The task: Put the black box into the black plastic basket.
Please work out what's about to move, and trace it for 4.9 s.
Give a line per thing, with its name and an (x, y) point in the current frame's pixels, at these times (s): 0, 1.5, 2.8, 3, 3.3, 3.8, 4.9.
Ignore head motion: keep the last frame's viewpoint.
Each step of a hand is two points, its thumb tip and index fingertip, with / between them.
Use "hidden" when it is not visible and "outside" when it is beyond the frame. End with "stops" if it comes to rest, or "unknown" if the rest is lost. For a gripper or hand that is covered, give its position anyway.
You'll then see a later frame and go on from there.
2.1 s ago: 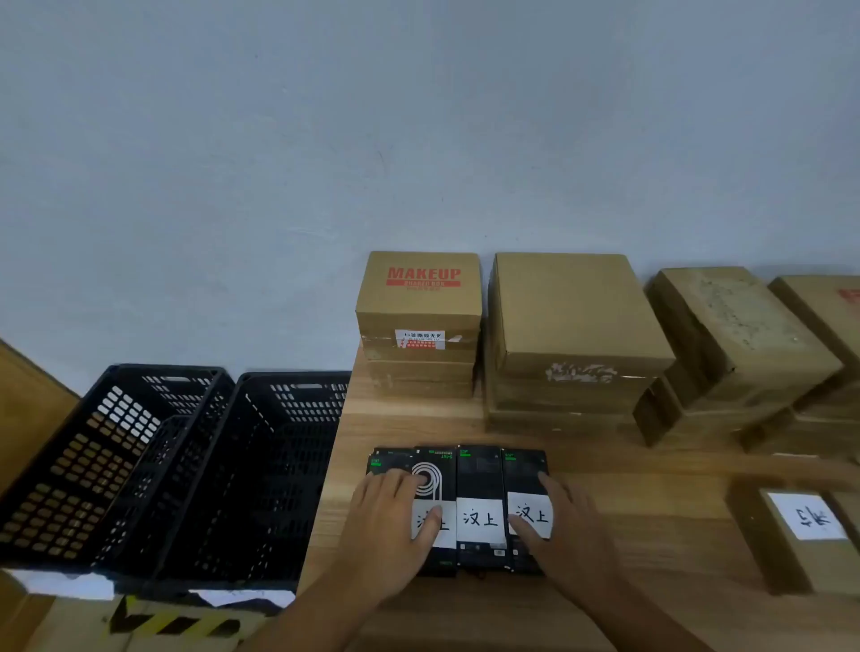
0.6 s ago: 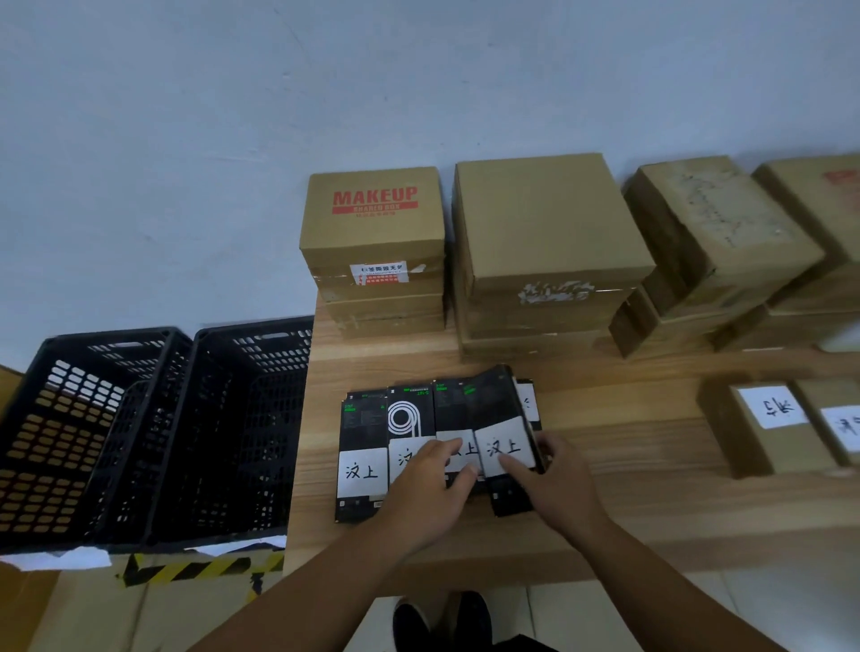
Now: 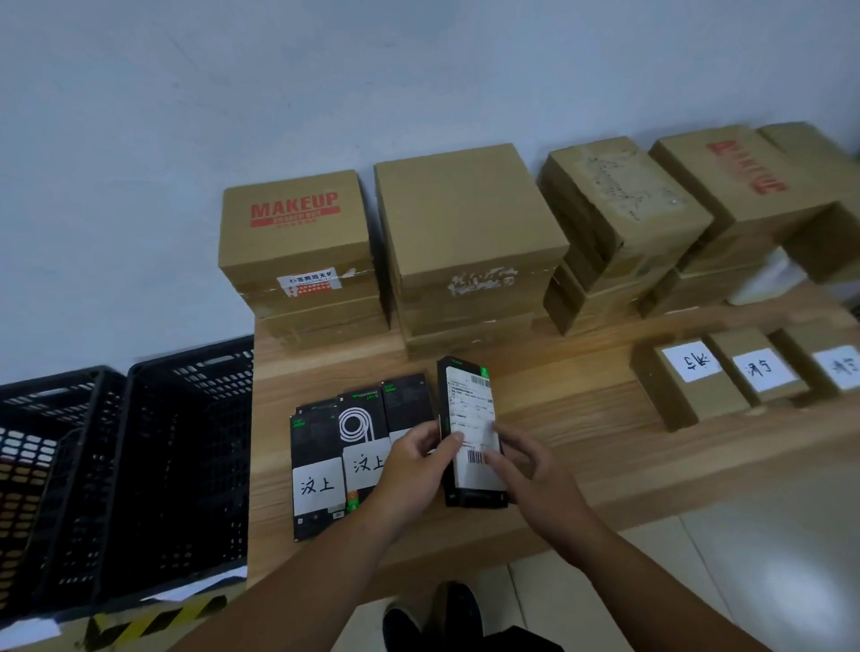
black box with white labels: (472, 432) outside outside outside outside outside outside
left hand: (459, 434)/(462, 423) outside outside outside outside outside outside
right hand: (487, 456)/(488, 424) outside outside outside outside outside/(18, 566) outside

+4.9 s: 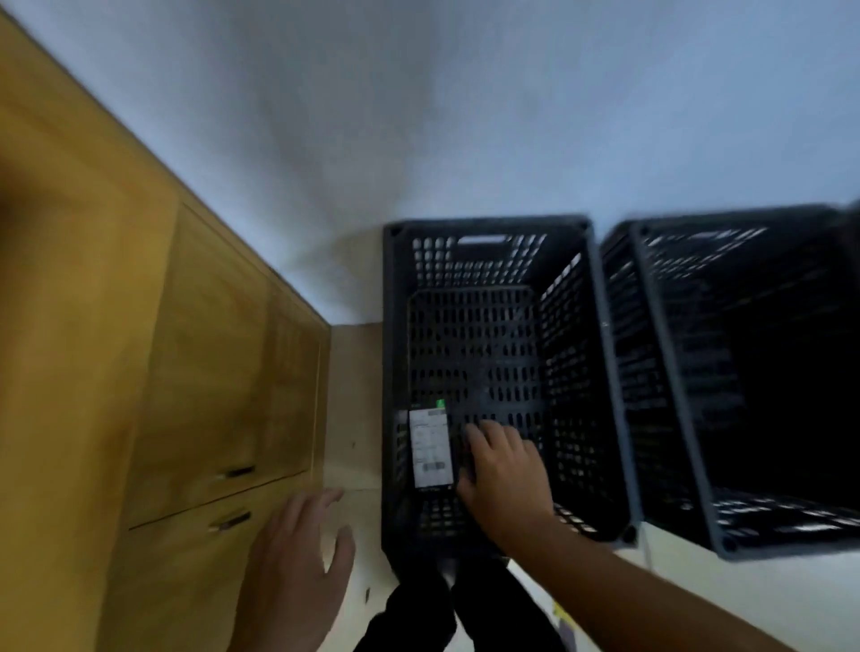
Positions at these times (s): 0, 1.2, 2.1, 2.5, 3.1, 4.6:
left hand: (347, 528)/(347, 495) outside outside outside outside outside
right hand: (466, 474)/(473, 438) outside outside outside outside outside

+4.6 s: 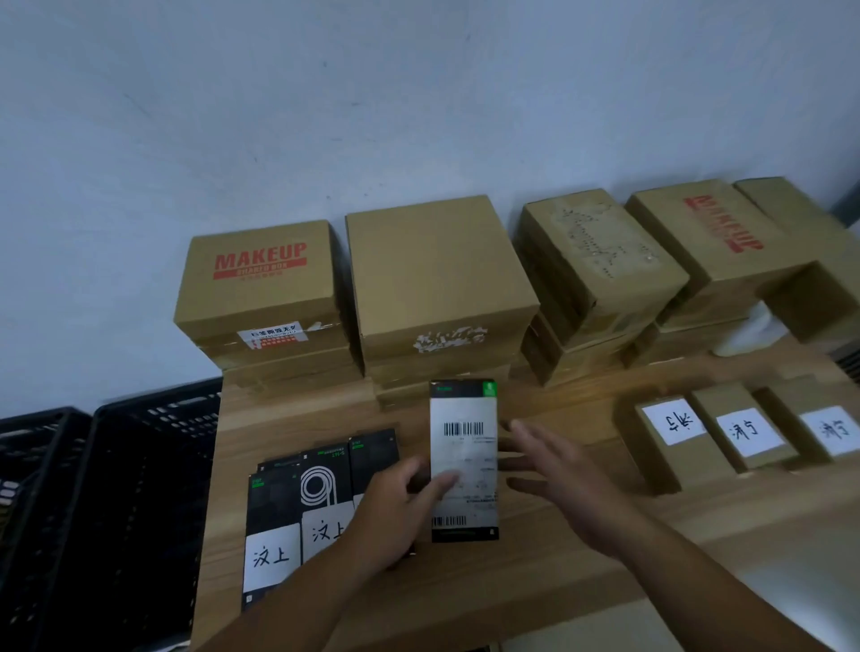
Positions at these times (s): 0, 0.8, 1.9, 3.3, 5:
black box with white labels: (464, 460) (342, 503) outside outside outside
left hand: (456, 475)/(453, 470) (255, 586)/(250, 554) outside outside outside
right hand: (510, 429)/(494, 420) (355, 547)/(352, 494) outside outside outside

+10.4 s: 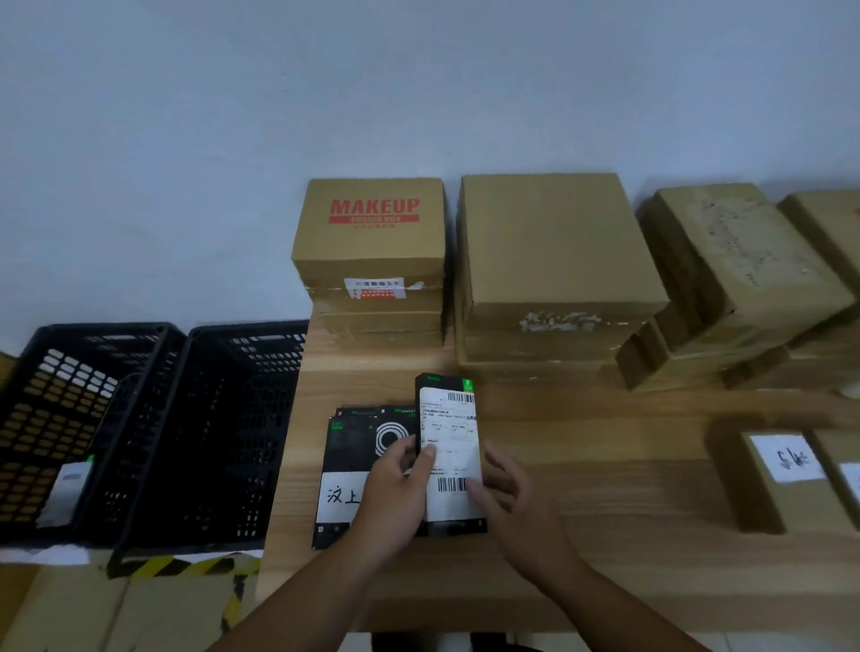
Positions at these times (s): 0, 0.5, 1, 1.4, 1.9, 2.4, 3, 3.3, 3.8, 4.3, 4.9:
black box with white labels: (450, 453) (329, 502) outside outside outside outside outside outside (48, 481) (66, 488) (56, 492)
left hand: (431, 446)/(439, 435) (247, 559)/(246, 545) outside outside outside outside outside outside outside outside outside
right hand: (467, 484)/(472, 446) (356, 530)/(347, 485) outside outside outside outside outside outside (43, 498)/(64, 484) (42, 514)/(79, 495) outside

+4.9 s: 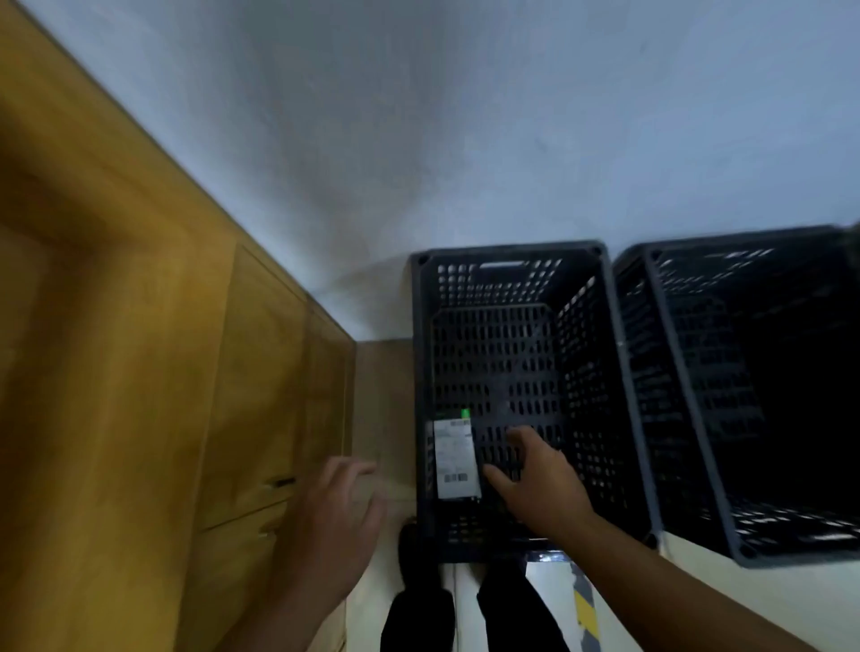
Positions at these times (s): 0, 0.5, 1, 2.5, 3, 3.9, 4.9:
left hand: (385, 485)/(383, 463) (705, 533)/(676, 435) outside outside outside outside outside
right hand: (486, 468)/(506, 436) outside unknown

